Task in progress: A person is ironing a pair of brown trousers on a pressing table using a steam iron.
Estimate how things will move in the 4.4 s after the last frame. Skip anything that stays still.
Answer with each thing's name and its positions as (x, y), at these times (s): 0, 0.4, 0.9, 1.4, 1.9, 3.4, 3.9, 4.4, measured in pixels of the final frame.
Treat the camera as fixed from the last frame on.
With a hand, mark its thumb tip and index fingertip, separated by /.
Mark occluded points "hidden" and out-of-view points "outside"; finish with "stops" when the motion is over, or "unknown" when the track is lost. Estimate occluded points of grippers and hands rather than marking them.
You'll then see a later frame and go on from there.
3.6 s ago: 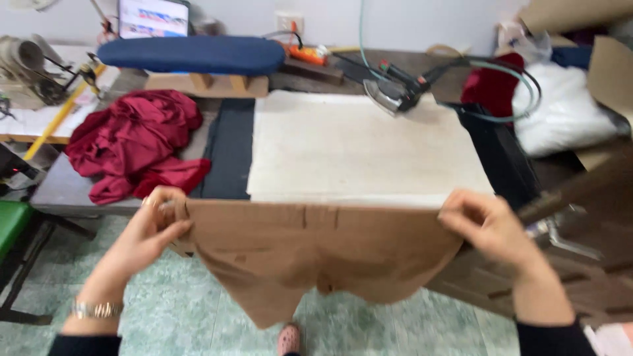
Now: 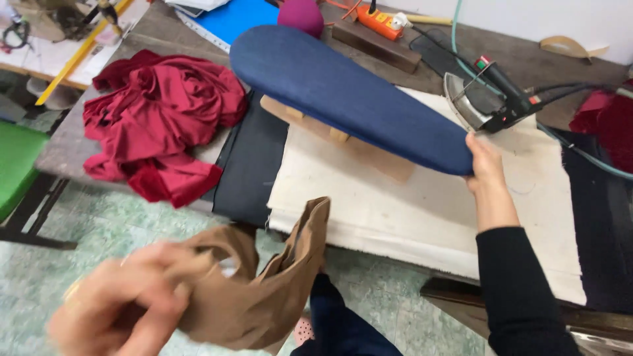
brown trousers: (252, 292) (336, 318) (331, 311) (417, 301) (460, 281) (376, 194) (385, 183) (379, 182)
blue padded sleeve board: (346, 99) (306, 81) stops
left hand: (179, 290)/(172, 304) (322, 301)/(330, 309) (288, 328)/(287, 304) (294, 349)/(295, 346) (344, 295)/(348, 298) (292, 119)/(281, 129) (319, 109)/(309, 97) (357, 104)/(342, 104)
right hand: (466, 134)/(463, 142) (420, 207)/(425, 182) (432, 307)/(428, 303) (534, 303)/(525, 296) (508, 224)/(538, 232) (385, 90)/(395, 102) (360, 172)/(359, 134) (384, 180)/(395, 141)

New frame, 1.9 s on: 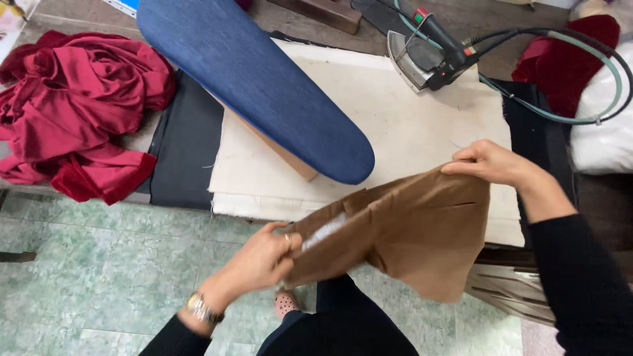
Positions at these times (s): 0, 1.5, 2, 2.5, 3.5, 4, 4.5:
brown trousers: (405, 232) (329, 159) (329, 146) (325, 145) (329, 147) stops
steam iron with black handle: (427, 57) (427, 57) (427, 57) (427, 57) (427, 57) (429, 56) (442, 62)
left hand: (282, 258)/(284, 260) (224, 87)/(214, 99) (246, 72)/(233, 59) (290, 64)/(274, 65) (292, 78)/(288, 55) (316, 102)/(285, 50) (308, 88)/(285, 53)
right hand: (445, 171)/(472, 176) (327, 49)/(339, 61) (294, 135)/(289, 95) (320, 141)/(328, 99) (438, 53)/(440, 34) (419, 29)/(423, 42) (437, 18)/(441, 43)

